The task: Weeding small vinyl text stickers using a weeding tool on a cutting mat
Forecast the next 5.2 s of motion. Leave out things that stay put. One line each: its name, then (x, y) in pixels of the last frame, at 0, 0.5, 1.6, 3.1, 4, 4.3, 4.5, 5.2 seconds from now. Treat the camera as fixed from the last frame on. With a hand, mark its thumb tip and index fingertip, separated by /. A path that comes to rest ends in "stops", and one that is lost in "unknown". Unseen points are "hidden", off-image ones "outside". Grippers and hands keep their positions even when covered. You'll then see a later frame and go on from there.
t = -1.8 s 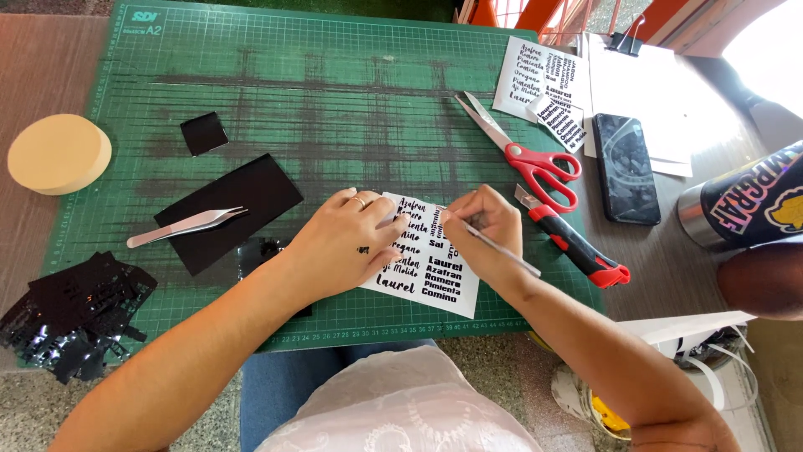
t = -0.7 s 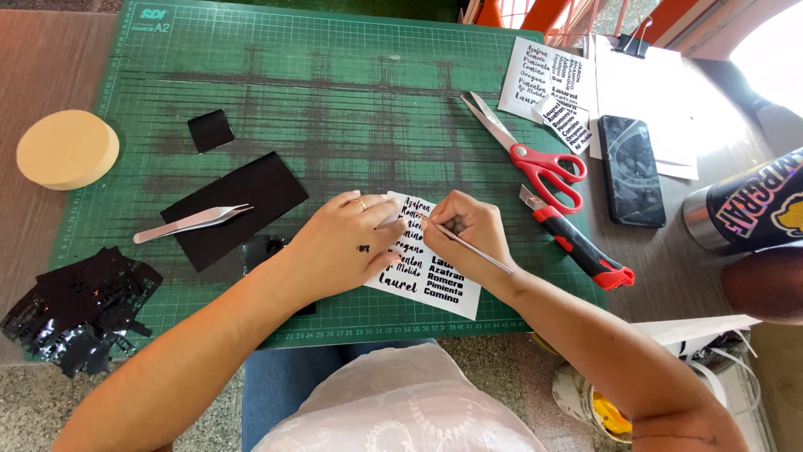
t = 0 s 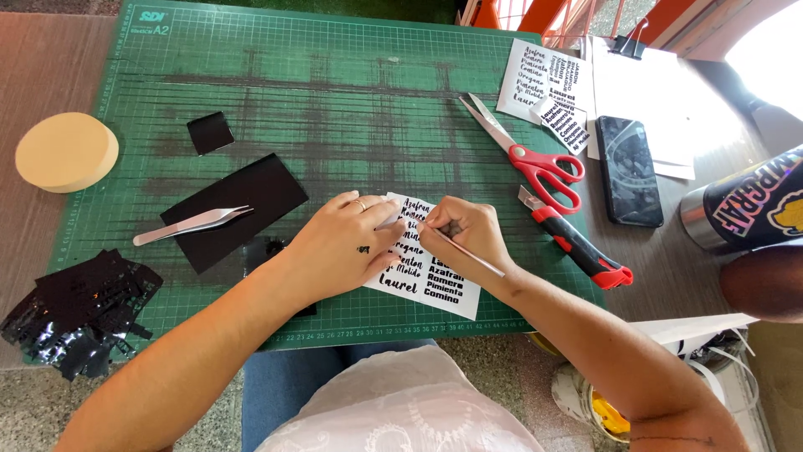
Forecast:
left hand: (396, 256)/(403, 229) (397, 257)/(401, 230) (390, 261)/(395, 218) (393, 258)/(399, 209) (391, 260)/(397, 213) (393, 258)/(397, 217) stops

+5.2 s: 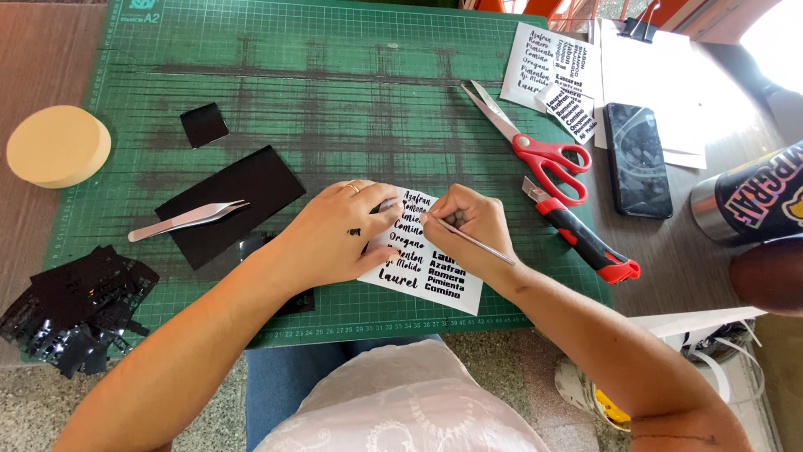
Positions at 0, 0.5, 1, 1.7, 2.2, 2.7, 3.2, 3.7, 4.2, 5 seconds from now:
thin metal weeding tool: (464, 237) (462, 241) (462, 239) (481, 258) (449, 285) (488, 245) (469, 253) (462, 255) (470, 245) (470, 243)
right hand: (426, 218)/(436, 218) (423, 222)/(434, 221) (425, 221)/(434, 224) (427, 224)/(445, 235) (400, 259)/(418, 266) (442, 217)/(454, 213) (429, 230)/(433, 228) (426, 232)/(435, 232) (428, 228)/(440, 227) (434, 221)/(441, 224)

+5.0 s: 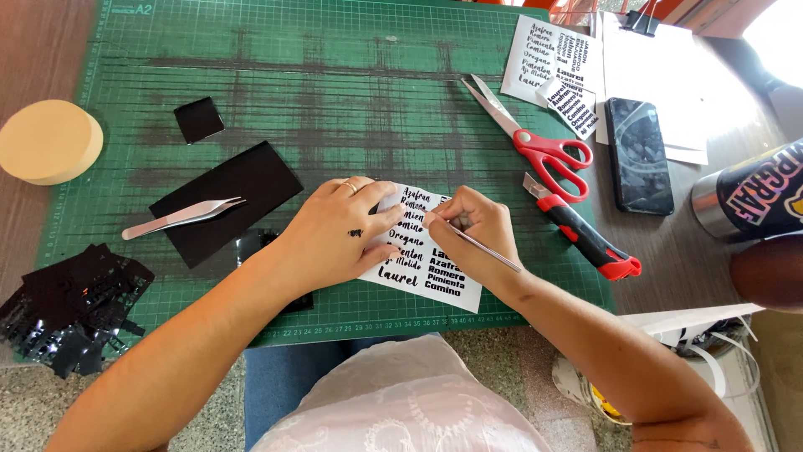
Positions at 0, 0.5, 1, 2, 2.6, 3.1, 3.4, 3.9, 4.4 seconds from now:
thin metal weeding tool: (470, 241) (469, 245) (473, 236) (485, 242) (444, 288) (488, 253) (486, 254) (479, 258) (486, 246)
right hand: (434, 218)/(441, 221) (427, 227)/(437, 227) (435, 217)/(443, 221) (445, 223)/(455, 224) (398, 255)/(410, 261) (445, 228)/(459, 231) (442, 229)/(454, 232) (441, 232)/(452, 235) (449, 225)/(461, 227)

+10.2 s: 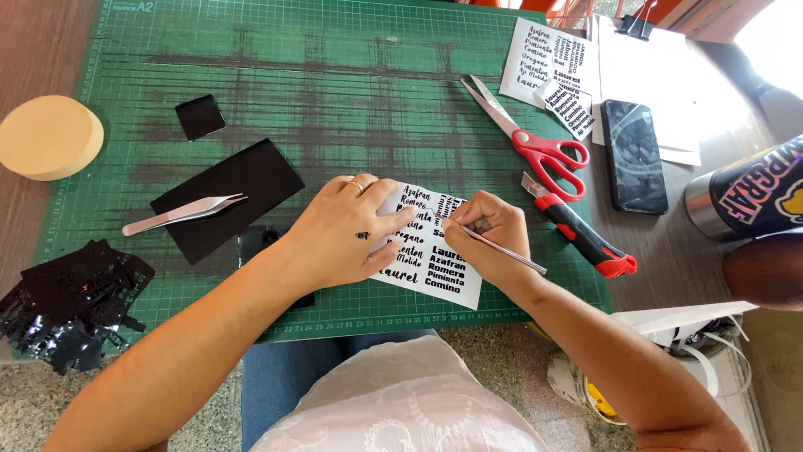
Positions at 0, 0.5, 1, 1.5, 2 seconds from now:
thin metal weeding tool: (491, 242) (491, 242) (490, 243) (448, 279) (482, 300)
right hand: (446, 222)/(458, 225) (448, 223)/(459, 224) (448, 224)/(460, 225) (397, 254)/(410, 256) (425, 262)/(434, 263)

